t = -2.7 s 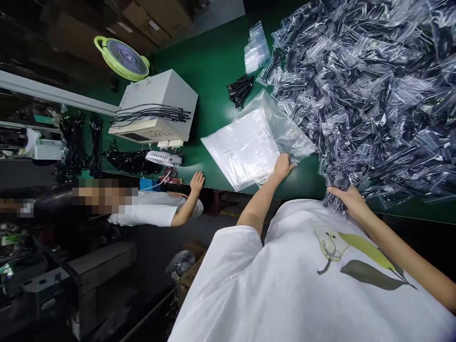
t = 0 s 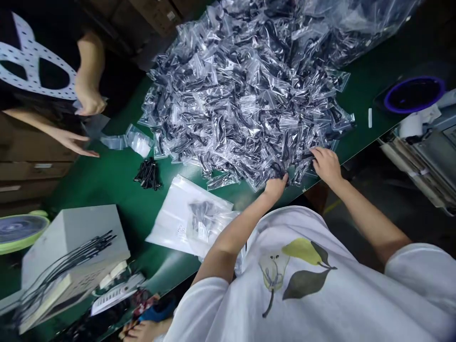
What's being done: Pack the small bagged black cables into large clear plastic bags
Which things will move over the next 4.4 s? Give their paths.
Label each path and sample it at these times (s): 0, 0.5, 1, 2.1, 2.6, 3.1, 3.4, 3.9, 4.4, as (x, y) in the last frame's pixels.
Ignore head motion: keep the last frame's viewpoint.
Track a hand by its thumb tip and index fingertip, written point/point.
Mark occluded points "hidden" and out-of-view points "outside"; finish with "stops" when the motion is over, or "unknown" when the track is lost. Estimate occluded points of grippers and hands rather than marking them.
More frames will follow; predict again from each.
bunch of bagged black cables: hidden hidden (325, 173) (347, 136) (368, 122) (353, 118) (302, 159) (253, 189) (203, 244)
bunch of bagged black cables: (276, 171) (276, 174) (285, 174) (288, 177) (284, 170) (282, 169) hidden hidden hidden
left hand: (281, 184)/(288, 174) (285, 185)/(285, 182) (301, 182)/(300, 171) (292, 180)/(298, 176) (290, 169)/(288, 172) (293, 162)/(289, 161) (295, 163)/(289, 158) (273, 201)/(256, 175) (238, 266)/(225, 256)
right hand: (317, 159)/(310, 150) (334, 163)/(324, 161) (331, 174)/(324, 166) (339, 137)/(355, 133) (355, 122)/(358, 120) (342, 122)/(349, 117) (297, 162)/(295, 157) (253, 194)/(255, 181) (229, 247)/(226, 234)

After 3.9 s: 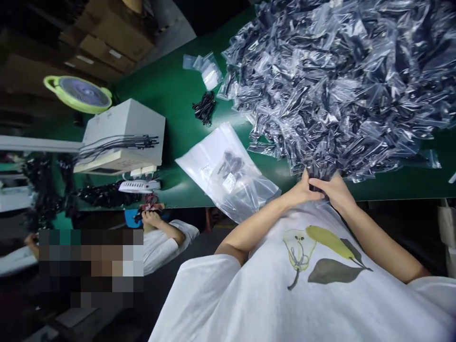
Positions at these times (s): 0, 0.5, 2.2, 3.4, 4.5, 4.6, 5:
large clear plastic bag with label: (241, 186) (244, 188) (218, 203) (224, 197) stops
bunch of bagged black cables: (319, 173) (260, 192) (208, 182) hidden hidden hidden hidden
bunch of bagged black cables: hidden hidden hidden (283, 182) (271, 173) (273, 172) (279, 169)
left hand: (325, 194)/(316, 163) (249, 226)/(241, 212) (210, 228)/(226, 220) (290, 181)/(282, 173) (274, 171)/(275, 165) (275, 171)/(276, 164) (283, 170)/(283, 161)
right hand: (311, 177)/(314, 167) (266, 207)/(267, 196) (227, 228)/(226, 228) (331, 184)/(324, 180) unknown

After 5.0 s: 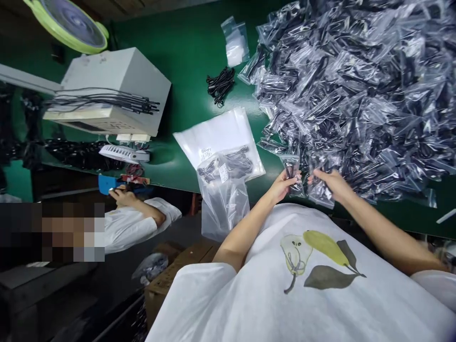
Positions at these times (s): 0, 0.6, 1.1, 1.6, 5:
bunch of bagged black cables: (293, 176) (326, 196) (321, 193) (319, 182) hidden
left hand: (299, 178)/(299, 168) (317, 192)/(324, 192) (328, 188)/(324, 186) (328, 187)/(323, 180) unknown
right hand: (314, 170)/(313, 175) (322, 188)/(320, 184) (322, 190)/(315, 187) (346, 154)/(337, 152) unknown

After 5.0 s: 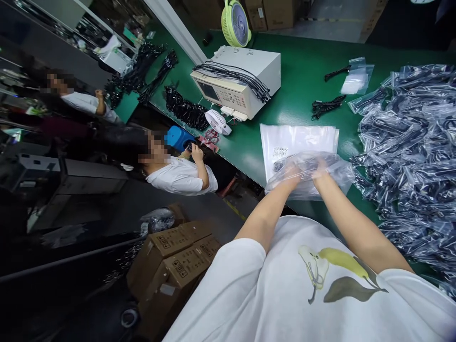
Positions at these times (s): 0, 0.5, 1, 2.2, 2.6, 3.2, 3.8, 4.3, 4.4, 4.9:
bunch of bagged black cables: hidden hidden hidden (419, 259) (454, 269) outside outside outside outside (411, 247)

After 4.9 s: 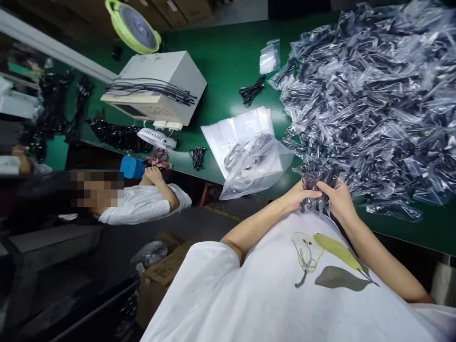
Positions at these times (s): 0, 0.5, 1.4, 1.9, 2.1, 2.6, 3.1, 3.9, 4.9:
large clear plastic bag with label: (255, 165) (255, 165) (244, 164) (243, 169) stops
bunch of bagged black cables: (315, 188) (270, 185) hidden hidden hidden hidden hidden hidden hidden
bunch of bagged black cables: hidden hidden hidden hidden hidden (406, 213) (389, 216) (358, 202) (346, 195)
left hand: (324, 195)/(324, 185) (260, 186)/(280, 187) (216, 186)/(223, 181) unknown
right hand: (318, 181)/(319, 175) (266, 188)/(271, 179) unknown

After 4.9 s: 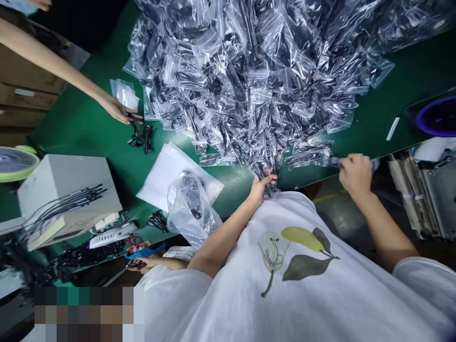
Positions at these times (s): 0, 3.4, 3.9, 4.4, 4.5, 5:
bunch of bagged black cables: (266, 179) hidden hidden (151, 232) hidden hidden
bunch of bagged black cables: hidden hidden hidden (249, 188) (249, 188) (265, 171)

